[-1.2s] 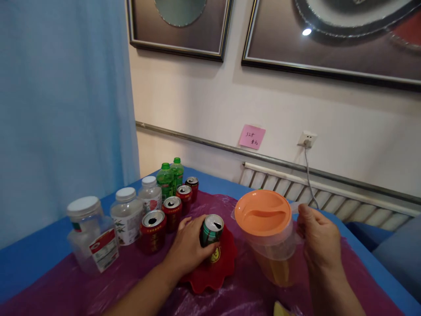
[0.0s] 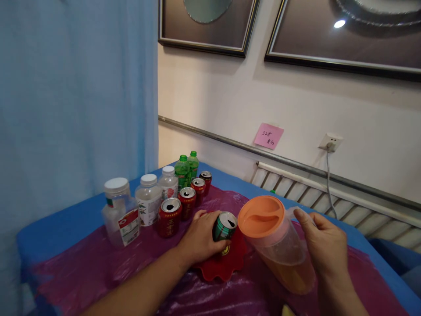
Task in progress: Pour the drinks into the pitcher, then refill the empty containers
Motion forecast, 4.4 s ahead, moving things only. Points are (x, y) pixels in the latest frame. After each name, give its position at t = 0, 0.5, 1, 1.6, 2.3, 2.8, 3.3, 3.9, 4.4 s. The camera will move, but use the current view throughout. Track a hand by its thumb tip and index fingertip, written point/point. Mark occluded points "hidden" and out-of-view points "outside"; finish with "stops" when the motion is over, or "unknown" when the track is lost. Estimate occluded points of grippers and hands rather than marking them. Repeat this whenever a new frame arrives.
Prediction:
left hand: (227, 244)/(228, 220) (226, 245)/(229, 221) (227, 247)/(229, 223) (228, 249)/(231, 224) (229, 253)/(232, 227) stops

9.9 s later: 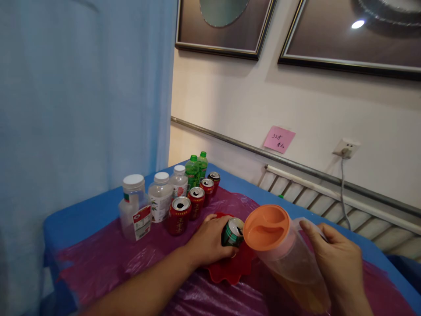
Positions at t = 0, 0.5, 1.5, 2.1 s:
green drink can: (232, 234) (230, 234) (228, 227) (228, 222)
clear pitcher with orange lid: (286, 257) (289, 248) (294, 236) (291, 232)
left hand: (237, 256)/(241, 228) (231, 250)/(237, 224) (233, 237)/(232, 210) (232, 233)/(232, 211)

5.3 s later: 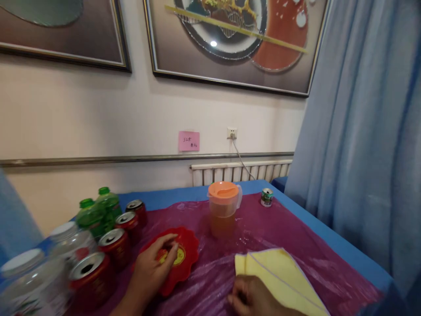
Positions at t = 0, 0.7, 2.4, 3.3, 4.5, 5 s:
red drink can: (94, 283) (94, 283) (94, 283) (100, 290) (101, 296) (163, 229)
left hand: (177, 245)/(177, 239) (140, 282)/(144, 269) (101, 306)/(95, 279) (115, 286)/(90, 283) (124, 286)/(96, 281) (177, 227)/(156, 220)
right hand: (227, 306)/(235, 310) (236, 278)/(246, 291) (235, 276)/(227, 267) (219, 273)/(213, 279) (217, 254)/(217, 252) (237, 214)/(239, 219)

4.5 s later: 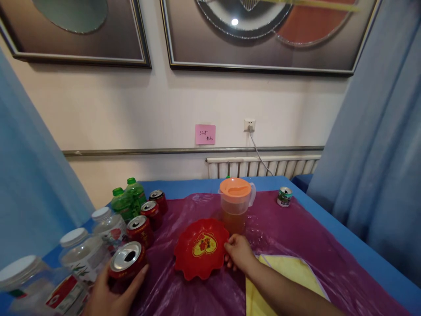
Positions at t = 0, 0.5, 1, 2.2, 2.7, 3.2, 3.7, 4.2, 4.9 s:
clear pitcher with orange lid: (235, 205) (235, 205) hidden (238, 204) (249, 206) (247, 198) (243, 210) (242, 215) (240, 219)
red drink can: (129, 267) (176, 219) (188, 226) (188, 267) (202, 224) (205, 226) (203, 231) (203, 233) (204, 234)
left hand: (145, 263)/(126, 254) (188, 219)/(171, 209) (194, 231)/(184, 218) (195, 260)/(196, 257) (208, 234)/(202, 219) (211, 233)/(204, 215) (212, 241)/(204, 225) (212, 246)/(204, 227) (213, 248)/(204, 231)
right hand: (226, 246)/(226, 244) (247, 212)/(249, 216) unknown

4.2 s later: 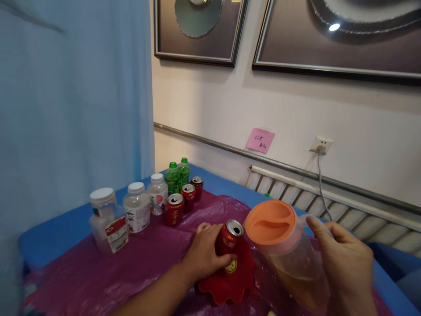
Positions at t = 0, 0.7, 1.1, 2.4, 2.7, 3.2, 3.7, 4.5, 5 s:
clear pitcher with orange lid: (287, 253) (283, 257) (282, 258) stops
left hand: (233, 261)/(231, 233) (233, 264)/(230, 237) (232, 266)/(230, 238) (233, 270)/(232, 240) stops
right hand: (309, 217)/(318, 241) (298, 218)/(308, 241) (296, 219)/(306, 240) (294, 223)/(300, 240) stops

